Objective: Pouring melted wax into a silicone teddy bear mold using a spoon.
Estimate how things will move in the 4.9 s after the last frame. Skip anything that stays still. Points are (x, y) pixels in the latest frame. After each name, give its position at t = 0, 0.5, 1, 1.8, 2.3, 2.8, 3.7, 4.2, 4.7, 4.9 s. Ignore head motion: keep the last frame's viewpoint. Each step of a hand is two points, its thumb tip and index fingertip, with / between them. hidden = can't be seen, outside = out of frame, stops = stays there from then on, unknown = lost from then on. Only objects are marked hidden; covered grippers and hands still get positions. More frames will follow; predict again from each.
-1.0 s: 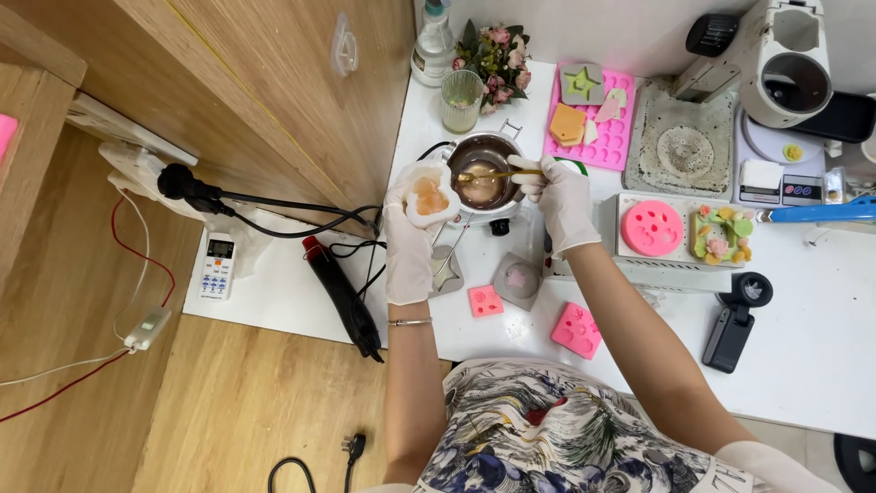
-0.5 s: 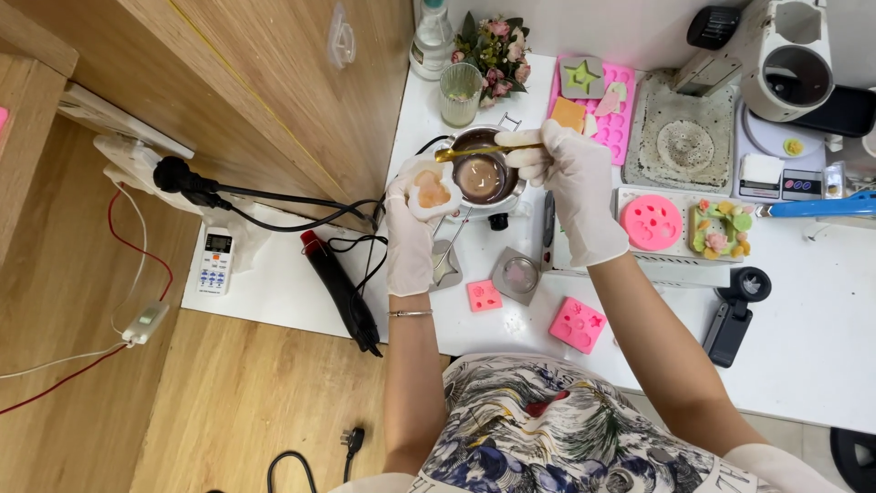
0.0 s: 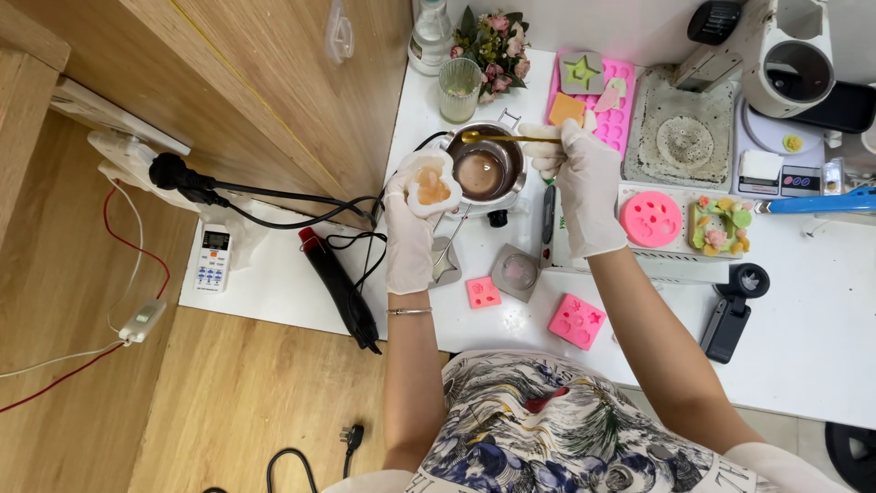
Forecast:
gold metal spoon: (506, 138) (497, 164) (496, 138) (510, 144) (498, 170) (491, 139) (512, 156) (501, 162) (479, 152) (475, 161)
right hand: (569, 120)/(540, 133) (547, 145)/(518, 156) (566, 121)/(540, 130) (562, 127)/(531, 139) (545, 150)/(518, 159) (561, 119)/(535, 133) (554, 141)/(529, 151) (558, 143)/(526, 153) (542, 127)/(508, 142) (527, 139)/(498, 152)

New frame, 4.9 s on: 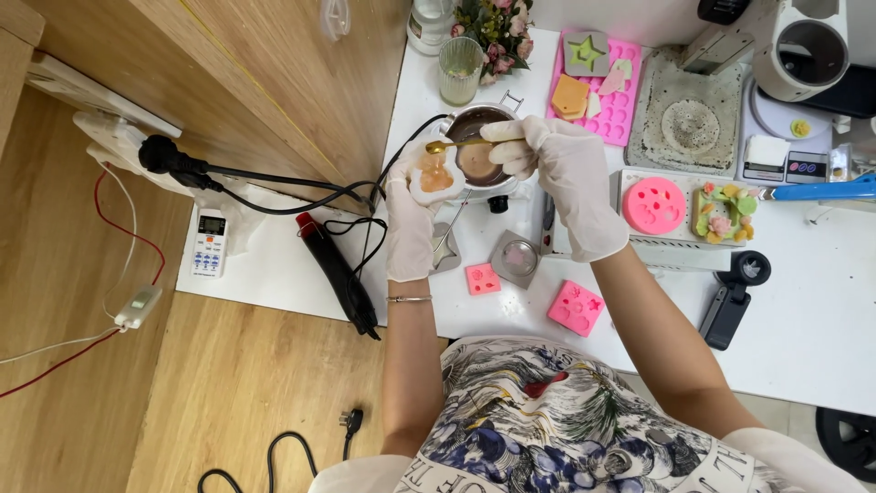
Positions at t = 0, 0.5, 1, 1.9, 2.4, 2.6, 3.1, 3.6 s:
white silicone teddy bear mold: (434, 171) (430, 172) (428, 172) (430, 169) (429, 176) (436, 181) (492, 189) (617, 246)
gold metal spoon: (474, 142) (512, 138) (500, 141) (502, 123) (509, 147) (503, 148) stops
left hand: (407, 158)/(428, 146) (405, 158)/(425, 148) (400, 161)/(419, 149) (402, 157)/(421, 147) (402, 165)/(420, 154) (409, 167)/(428, 156) (464, 168)/(488, 161) (600, 219)/(622, 223)
right hand: (528, 117)/(498, 132) (557, 115)/(530, 129) (559, 120)/(525, 132) (564, 102)/(530, 116) (550, 127)/(524, 139) (544, 134)/(521, 137) (571, 182)/(617, 103) (606, 301)/(783, 226)

